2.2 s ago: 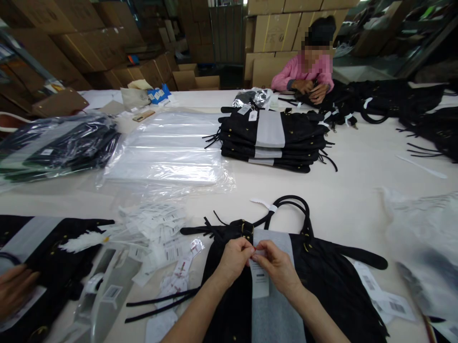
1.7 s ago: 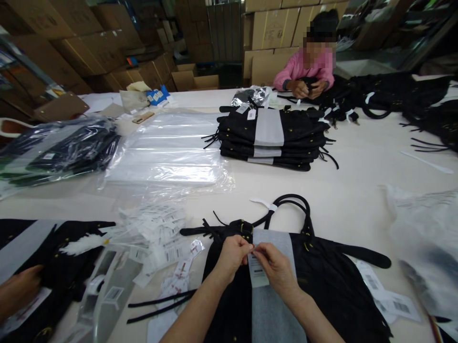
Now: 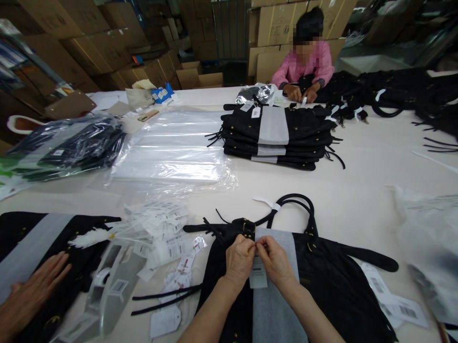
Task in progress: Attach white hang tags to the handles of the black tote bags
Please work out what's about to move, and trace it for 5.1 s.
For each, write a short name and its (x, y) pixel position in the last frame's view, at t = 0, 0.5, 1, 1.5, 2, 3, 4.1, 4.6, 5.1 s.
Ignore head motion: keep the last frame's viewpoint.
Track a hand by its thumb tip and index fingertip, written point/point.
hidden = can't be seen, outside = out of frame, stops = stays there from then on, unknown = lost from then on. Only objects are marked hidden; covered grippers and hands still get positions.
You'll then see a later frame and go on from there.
grey barcode hang tag: (258, 272) (250, 266) (244, 258) (246, 247) (247, 242) (245, 253) stops
left hand: (251, 245)/(256, 249) (246, 249)/(253, 247) (235, 236)/(241, 239) (233, 232)/(236, 234) (242, 236)/(244, 238) (243, 238)/(244, 241) (241, 243)/(244, 246) stops
right hand: (258, 244)/(257, 248) (259, 239)/(256, 245) (259, 241)/(258, 246) (255, 243)/(252, 242) (255, 231)/(255, 237) (247, 231)/(248, 238) (247, 234)/(250, 243) (249, 238)/(251, 246) (246, 239)/(247, 246)

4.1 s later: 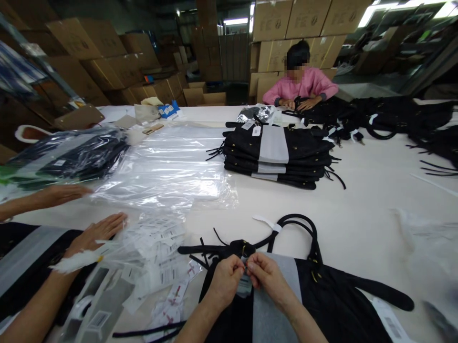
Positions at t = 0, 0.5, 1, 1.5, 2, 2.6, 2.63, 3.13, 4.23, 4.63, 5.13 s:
grey barcode hang tag: (244, 283) (244, 281) (245, 279) (243, 274) (244, 283) (239, 288) (237, 291) hidden (238, 309) stops
left hand: (240, 270)/(243, 274) (241, 273)/(242, 275) (243, 270)/(243, 276) (212, 299)/(214, 281) (235, 273)/(233, 259) (237, 279)/(231, 286) (236, 278)/(230, 283) (250, 281)/(252, 261) (252, 279)/(250, 254) outside/(322, 338) outside/(286, 332)
right hand: (246, 260)/(249, 270) (249, 265)/(250, 273) (245, 265)/(246, 273) (246, 290)/(241, 275) (241, 305)/(247, 287) (240, 289)/(243, 303) (238, 293)/(242, 307) unknown

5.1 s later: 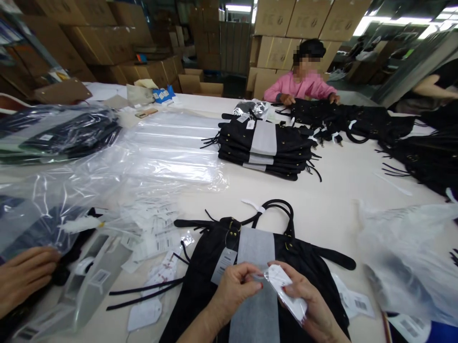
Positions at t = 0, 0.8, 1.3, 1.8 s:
white hang tag bunch with string: (286, 292) (278, 293) (265, 288) hidden
left hand: (262, 285)/(261, 278) (250, 270)/(246, 275) (246, 279)/(247, 285) (225, 224)/(230, 229)
right hand: (286, 293)/(273, 266) (278, 296)/(264, 271) (256, 286)/(250, 262) (241, 236)/(237, 245)

